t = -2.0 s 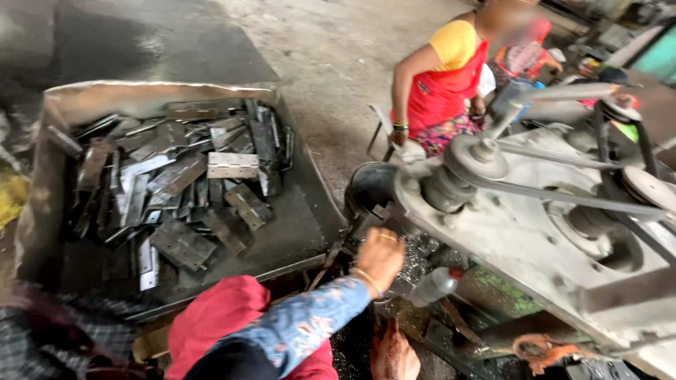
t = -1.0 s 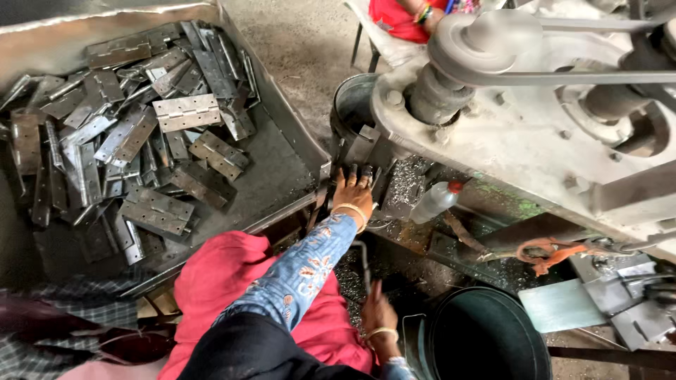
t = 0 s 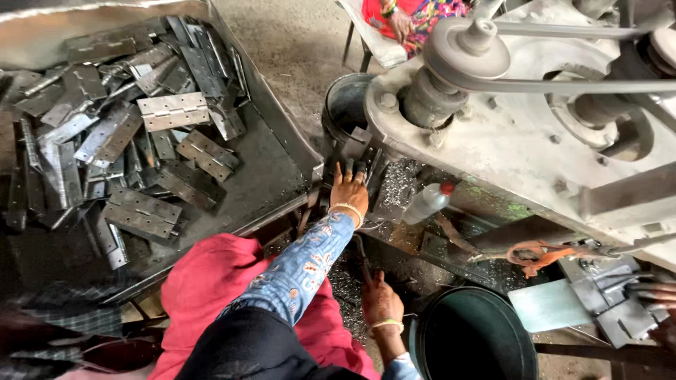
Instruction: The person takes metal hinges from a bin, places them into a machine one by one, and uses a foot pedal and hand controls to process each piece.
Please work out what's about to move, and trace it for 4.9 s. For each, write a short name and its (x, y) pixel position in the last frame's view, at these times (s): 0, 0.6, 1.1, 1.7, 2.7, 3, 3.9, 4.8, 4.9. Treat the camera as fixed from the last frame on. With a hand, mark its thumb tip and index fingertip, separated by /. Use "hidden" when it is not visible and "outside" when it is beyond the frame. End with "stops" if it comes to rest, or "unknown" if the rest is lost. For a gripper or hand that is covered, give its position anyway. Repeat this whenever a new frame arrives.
brownish steel hinge: (208, 155) (208, 155) (208, 155) (237, 166) (223, 174) (234, 176) (275, 187) stops
dark steel hinge: (190, 185) (190, 185) (190, 185) (187, 185) (258, 190) (258, 190) (345, 191) (350, 175) (348, 178)
left hand: (359, 198)/(359, 188) (360, 182)/(362, 170) (350, 218)/(355, 200) (254, 186)/(230, 161) (207, 172)/(205, 169) (222, 191)/(212, 178) (351, 216)/(358, 204) (351, 213)/(353, 205) (353, 210)/(352, 204)
right hand: (365, 292)/(377, 287) (367, 296)/(377, 286) (372, 286)/(386, 276) (377, 254)/(390, 247) (376, 260)/(387, 257) (376, 262)/(386, 259) (377, 277)/(387, 267) (369, 292)/(377, 284) (369, 290)/(378, 281)

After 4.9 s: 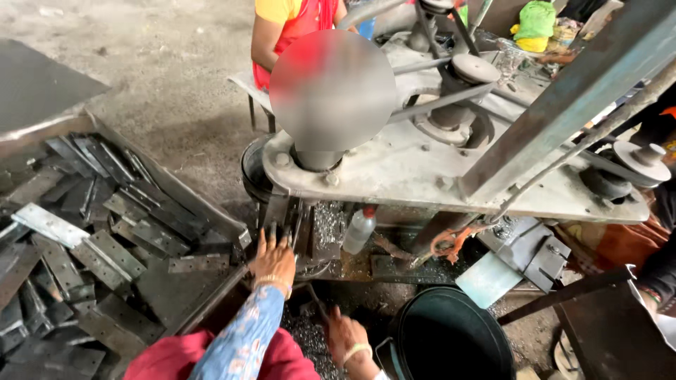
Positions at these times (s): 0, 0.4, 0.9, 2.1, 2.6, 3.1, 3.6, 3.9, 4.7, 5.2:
bent metal lever handle: (318, 303) (317, 296) (317, 308) (313, 311) (313, 318) (314, 310) (314, 307) (314, 305) (320, 322) (318, 316)
dark steel hinge: (276, 224) (275, 209) (275, 219) (271, 210) (272, 216) (271, 212) (273, 210) (272, 212) (279, 210) (269, 228)
left hand: (289, 253)/(288, 247) (291, 249)/(288, 238) (291, 258)/(289, 244) (287, 245)/(285, 239) (290, 238)/(287, 228) (289, 241)/(288, 231) (290, 241)/(290, 224) (291, 245)/(291, 230) (291, 238)/(292, 224) (290, 301)/(289, 272)
right hand: (330, 325)/(337, 313) (318, 324)/(326, 310) (320, 323)/(330, 315) (314, 330)/(329, 319) (312, 330)/(324, 324) (316, 332)/(327, 324) (315, 321)/(326, 319) (314, 326)/(324, 327) (318, 340)/(328, 336) (320, 318)/(332, 297)

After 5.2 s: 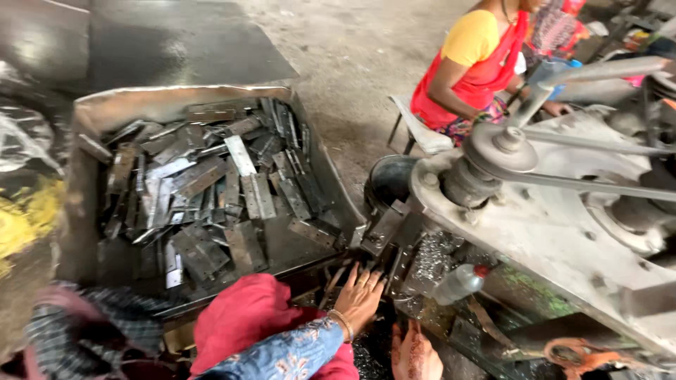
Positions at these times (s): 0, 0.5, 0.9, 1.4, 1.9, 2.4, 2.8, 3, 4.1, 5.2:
bent metal lever handle: (389, 329) (392, 321) (396, 314) (386, 319) (386, 316) (391, 309) (390, 310) (388, 309) (386, 321) (383, 329)
dark steel hinge: (404, 259) (406, 227) (380, 238) (391, 217) stops
left hand: (375, 299)/(385, 273) (416, 264)/(417, 253) (385, 271)/(384, 258) (394, 248)/(397, 235) (388, 254)/(393, 242) (381, 264)/(386, 254) (382, 264)/(383, 252) (386, 267)/(387, 253) (392, 258)/(392, 248) (399, 248)/(403, 236)
right hand: (395, 330)/(413, 319) (396, 332)/(413, 321) (389, 331)/(408, 320) (381, 337)/(400, 330) (381, 338)/(395, 337) (384, 343)/(392, 333) (381, 333)/(394, 331) (380, 331)/(394, 328) (380, 336)/(394, 332) (385, 346)/(385, 355)

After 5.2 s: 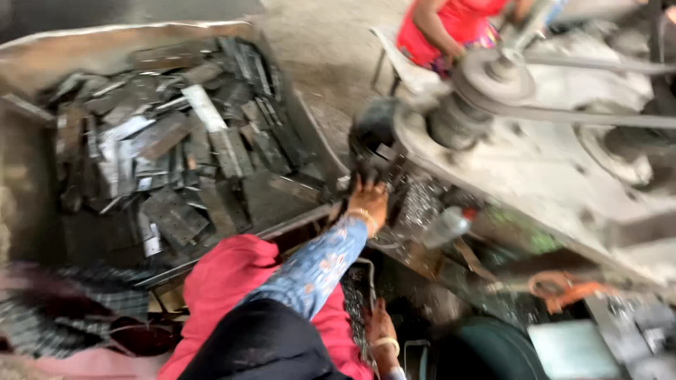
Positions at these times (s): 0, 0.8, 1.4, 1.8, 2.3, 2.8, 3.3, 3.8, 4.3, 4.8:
brownish steel hinge: (295, 188) (280, 181) hidden hidden hidden hidden hidden hidden hidden hidden
dark steel hinge: hidden hidden (290, 199) (289, 195) (281, 195) (271, 194) (371, 212) (369, 177) (368, 176) (374, 175)
left hand: (383, 207)/(387, 194) (300, 189)/(292, 183) (290, 210)/(276, 182) (289, 211)/(276, 181) (276, 204)/(265, 193) (279, 196)/(270, 188) (371, 236)/(383, 219) (367, 217)/(373, 204) stops
right hand: (375, 301)/(375, 309) (388, 256)/(399, 255) (392, 260)/(403, 259) (391, 263)/(403, 262) (390, 267)/(401, 265) (389, 263)/(398, 265) (382, 270)/(396, 262) (377, 302)/(386, 291) (372, 297)/(383, 287) (374, 295)/(382, 291)

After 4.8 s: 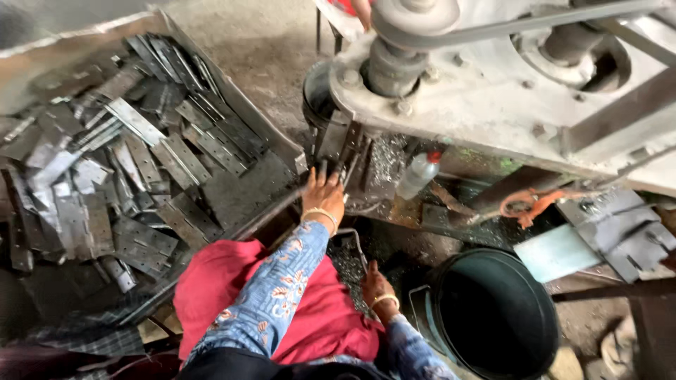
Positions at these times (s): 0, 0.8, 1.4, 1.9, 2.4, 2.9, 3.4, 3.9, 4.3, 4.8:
bent metal lever handle: (360, 251) (358, 243) (357, 255) (364, 242) (362, 235) (361, 228) (357, 261) (356, 261) stops
dark steel hinge: hidden hidden hidden (355, 185) (355, 151) (330, 152) (330, 157) (326, 157) (326, 152) (326, 147)
left hand: (337, 197)/(337, 179) (346, 181)/(347, 171) (346, 166)/(347, 148) (349, 223)/(341, 199) (363, 178)/(364, 167) (347, 193)/(346, 176) (341, 193)/(339, 179) (340, 195)/(339, 179) (342, 184)/(341, 173) (339, 171)/(340, 156)
right hand: (363, 268)/(371, 261) (361, 266)/(371, 257) (359, 275)/(371, 261) (367, 262)/(378, 243) (362, 254)/(373, 251) (366, 246)/(375, 240) (362, 287)/(369, 278) (368, 277)/(360, 290) (356, 283)/(367, 270) (358, 280)/(367, 281)

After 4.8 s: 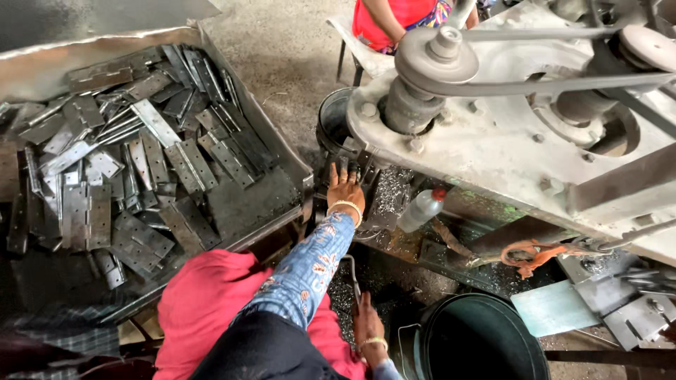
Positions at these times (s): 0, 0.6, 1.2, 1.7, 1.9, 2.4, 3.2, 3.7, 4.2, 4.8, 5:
bent metal lever handle: (354, 280) hidden hidden hidden hidden hidden hidden (369, 263) (368, 260) (361, 275) (363, 278)
grey steel hinge: (227, 160) (227, 160) (230, 131) (250, 190) (267, 198) (266, 172) (328, 204) (345, 186) (348, 171) stops
left hand: (355, 188)/(357, 174) (363, 192)/(362, 173) (264, 145)/(251, 124) (273, 203)/(258, 189) (259, 184)/(255, 173) (270, 173)/(269, 174) (321, 205)/(318, 199) (355, 225)/(355, 208) (356, 215)/(357, 201) stops
right hand: (358, 299)/(366, 301) (377, 239)/(389, 232) (375, 224)/(389, 217) (376, 228)/(388, 221) (377, 230)/(390, 223) (384, 237)/(396, 222) (373, 239)/(385, 237) (365, 288)/(383, 275) (367, 295)/(382, 283) (359, 296)/(370, 289) (361, 294)/(370, 290)

